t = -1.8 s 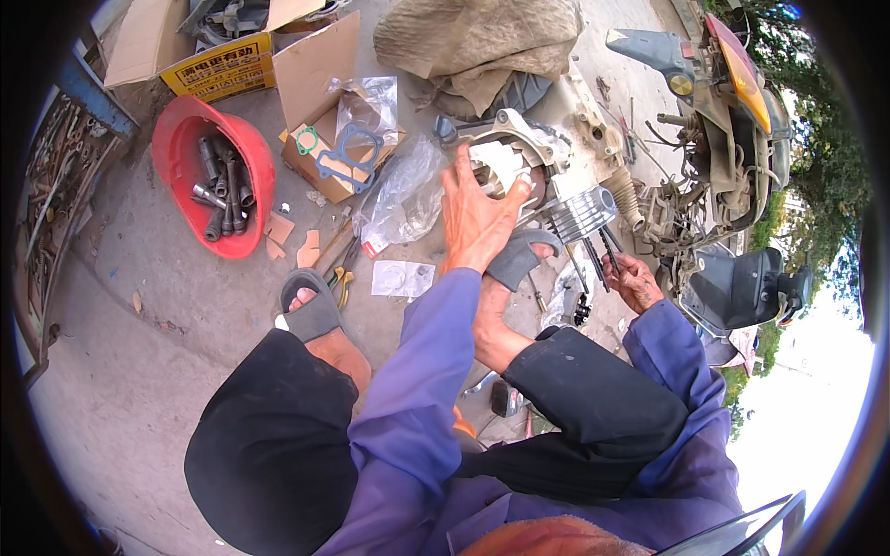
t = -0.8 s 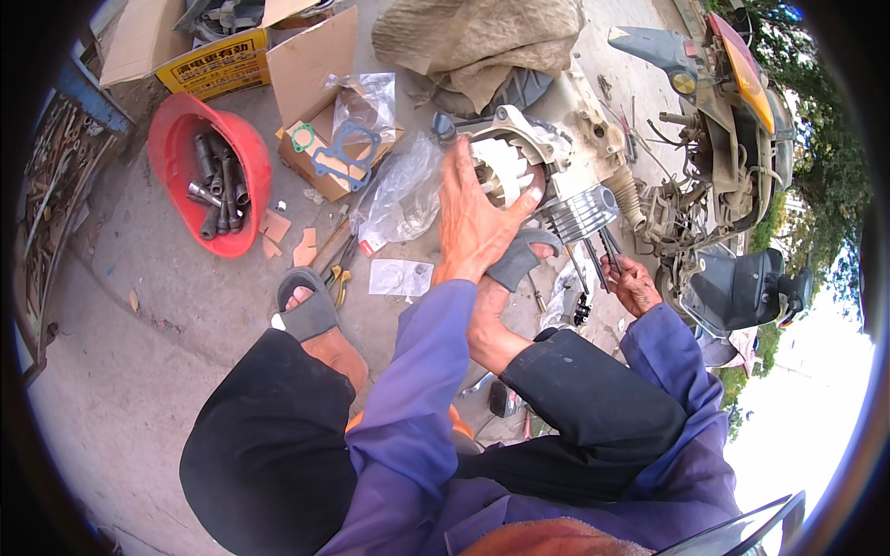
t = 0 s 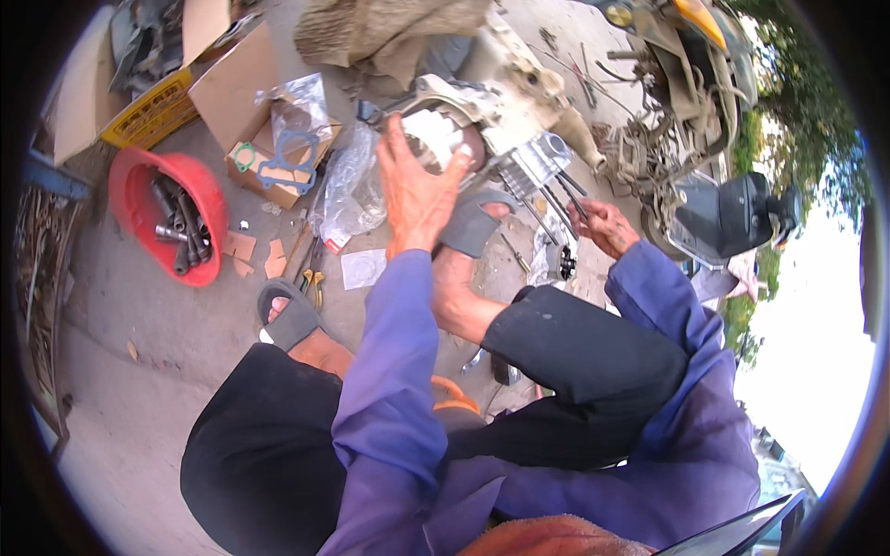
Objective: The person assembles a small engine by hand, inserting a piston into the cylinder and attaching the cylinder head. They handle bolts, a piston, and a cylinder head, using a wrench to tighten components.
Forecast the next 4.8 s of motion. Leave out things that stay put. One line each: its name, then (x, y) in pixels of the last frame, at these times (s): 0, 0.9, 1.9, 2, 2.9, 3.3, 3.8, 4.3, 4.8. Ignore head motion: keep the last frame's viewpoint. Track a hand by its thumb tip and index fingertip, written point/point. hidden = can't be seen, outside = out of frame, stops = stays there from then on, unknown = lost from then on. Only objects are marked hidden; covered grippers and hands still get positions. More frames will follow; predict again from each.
flywheel with white fan: (438, 139) (463, 150) hidden hidden (470, 165) stops
left hand: (465, 155)/(394, 118) (518, 186)/(517, 135) (487, 174)/(489, 121) (483, 170)/(484, 117) (712, 346)/(778, 354) (655, 271)/(691, 267) (665, 267)/(705, 267) (625, 231)/(665, 217) (634, 203)/(644, 155)
right hand: (592, 221)/(570, 210) (570, 206)/(546, 206) (534, 213)/(528, 200) (537, 234)/(531, 226) (605, 336)/(609, 333) (703, 395)/(710, 396) (727, 393)/(738, 400) (695, 396)/(705, 404) (619, 393)/(628, 390)

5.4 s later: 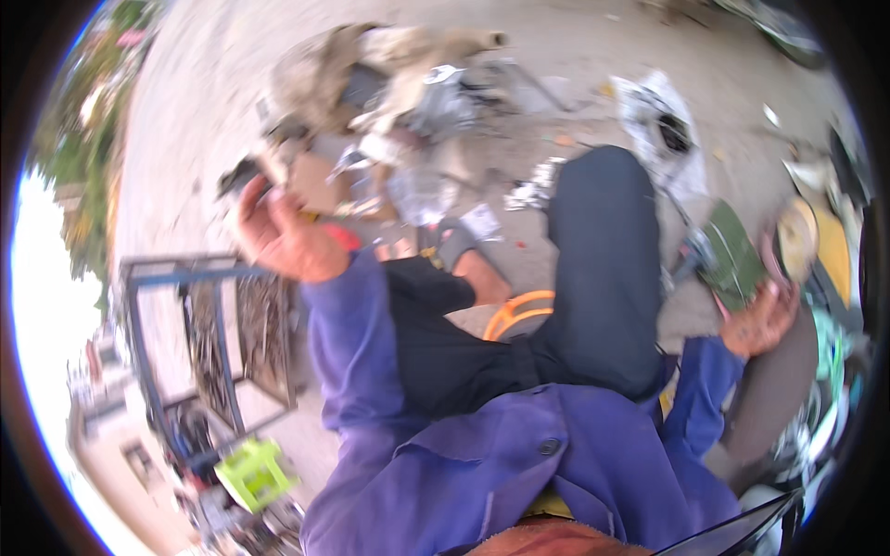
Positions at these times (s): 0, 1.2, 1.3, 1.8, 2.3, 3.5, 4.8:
left hand: (278, 197)/(257, 187) (255, 224)/(237, 221) (257, 222)/(239, 217) (271, 192)/(255, 183) (284, 178)/(269, 167) (360, 159)/(324, 154) (367, 192)/(355, 182)
right hand: (771, 285)/(787, 280) (826, 312)/(852, 305) (823, 307)/(852, 308) (805, 305)/(831, 313) (784, 303)/(809, 306) (650, 100)/(658, 66) (482, 242)/(481, 231)

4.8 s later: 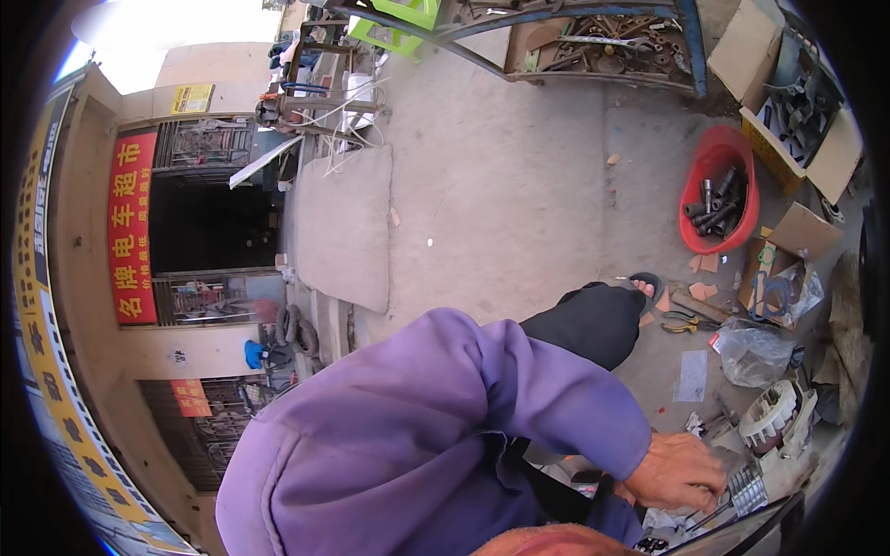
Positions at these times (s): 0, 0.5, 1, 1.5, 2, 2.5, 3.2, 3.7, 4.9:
left hand: (684, 508)/(700, 504) (656, 440)/(677, 423) (302, 226)/(297, 197) (226, 215)/(222, 213) (225, 189)/(221, 195) (239, 160)/(234, 168) (235, 156)/(231, 166) (242, 127)/(240, 138) (241, 124)/(237, 136)
right hand: (664, 427)/(678, 418) (649, 538)/(653, 528) (236, 434)/(372, 427) (187, 0)/outside (238, 14)/outside (244, 36)/(245, 17) (253, 63)/(252, 50) (296, 66)/(292, 58) (260, 61)/(264, 61)

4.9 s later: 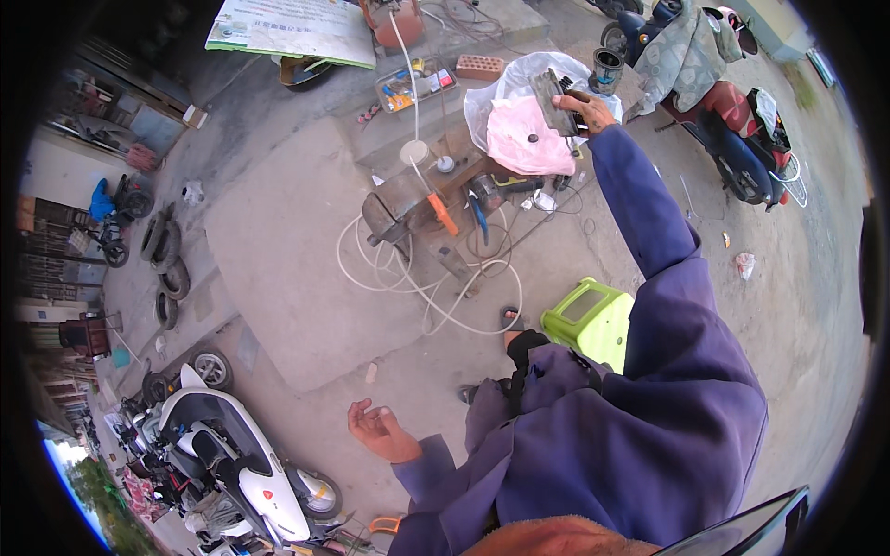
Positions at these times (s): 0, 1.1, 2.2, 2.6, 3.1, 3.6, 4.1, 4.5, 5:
silver cylinder head: (558, 103) (636, 197) (404, 400) (320, 449) (317, 436) (317, 466) (326, 527) outside outside
left hand: (386, 415)/(355, 406) (414, 386)/(389, 364) (378, 490)/(348, 455) (327, 526)/(303, 510) (305, 524)/(280, 516) (289, 533)/(274, 529) (301, 541)/outside outside outside
right hand: (559, 106)/(557, 98) (663, 192)/(636, 180) (461, 364)/(378, 376) (325, 415)/(298, 435) (304, 408)/(297, 423) (298, 448)/(296, 454) (305, 515)/(309, 520) (321, 550)/(326, 545) outside

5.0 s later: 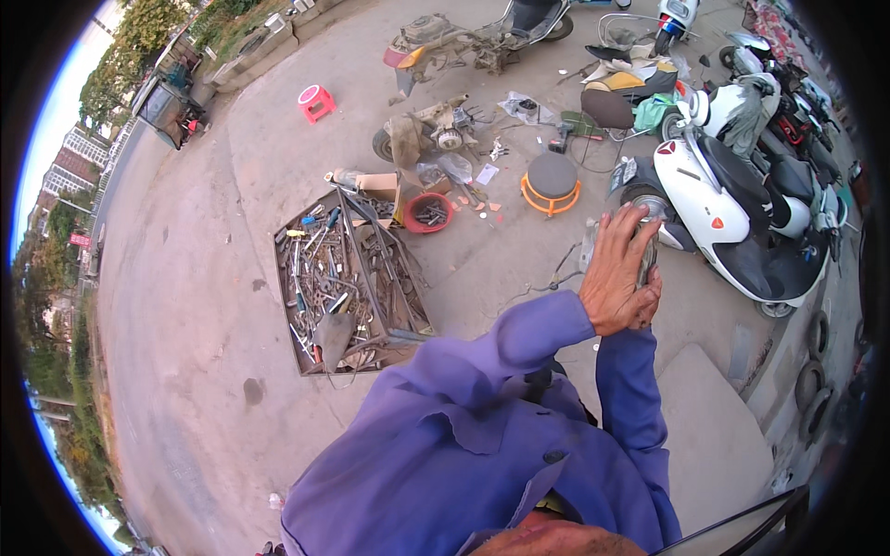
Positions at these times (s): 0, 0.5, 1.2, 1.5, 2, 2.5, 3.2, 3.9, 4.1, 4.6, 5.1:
silver cylinder head: (629, 253) (599, 123) (558, 63) (553, 53) (555, 52) (566, 49) (557, 51) (560, 40) (562, 34) outside outside
left hand: (659, 293)/(651, 221) (537, 161)/(503, 133) (531, 43)/(521, 34) (545, 38)/(531, 24) (559, 39)/(545, 24) (574, 35)/(563, 14) (555, 40)/(542, 26) (491, 68)/(483, 55) (463, 60)/(459, 59) (416, 56)/(414, 61) (398, 65)/(395, 69)
right hand: (659, 274)/(640, 244) (641, 121)/(601, 110) (594, 60)/(562, 55) (584, 48)/(558, 44) (586, 48)/(558, 41) (587, 44)/(564, 39) (586, 45)/(560, 40) (581, 32)/(568, 35) (577, 25)/(570, 30) outside outside

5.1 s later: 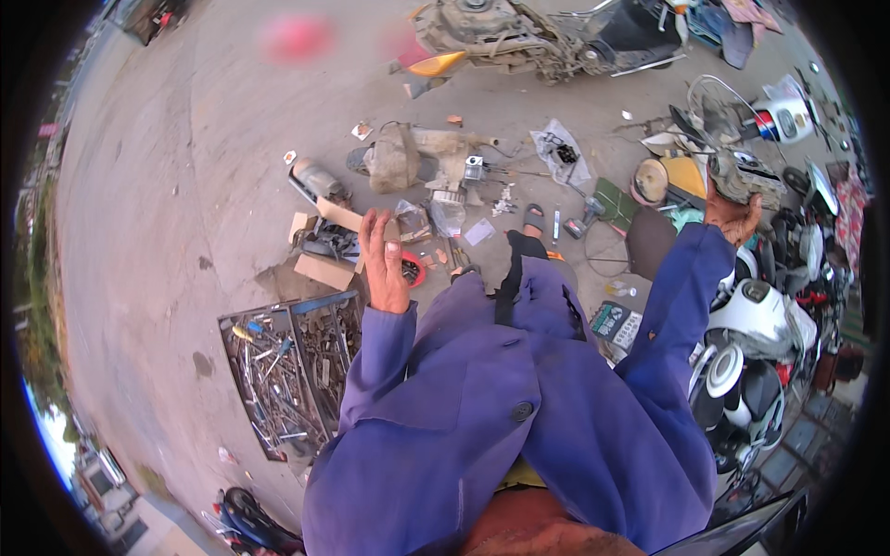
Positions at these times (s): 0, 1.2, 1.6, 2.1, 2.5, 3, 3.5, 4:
silver cylinder head: (744, 181) (712, 192) (671, 197) (620, 184) (611, 199) (614, 197) (621, 201) (615, 197)
left hand: (392, 243)/(388, 213) (528, 186)/(517, 172) (514, 188)/(507, 174) (487, 207)/(481, 189) (477, 213)/(469, 198) (482, 208)/(470, 196) (477, 211)/(469, 205) (459, 213)/(453, 207)
right hand: (756, 197)/(756, 170) (706, 205)/(713, 197) (667, 203)/(674, 200) (633, 184)/(627, 177) (625, 199)/(614, 191) (627, 198)/(615, 192) (634, 199)/(625, 197) (640, 194)/(633, 192)

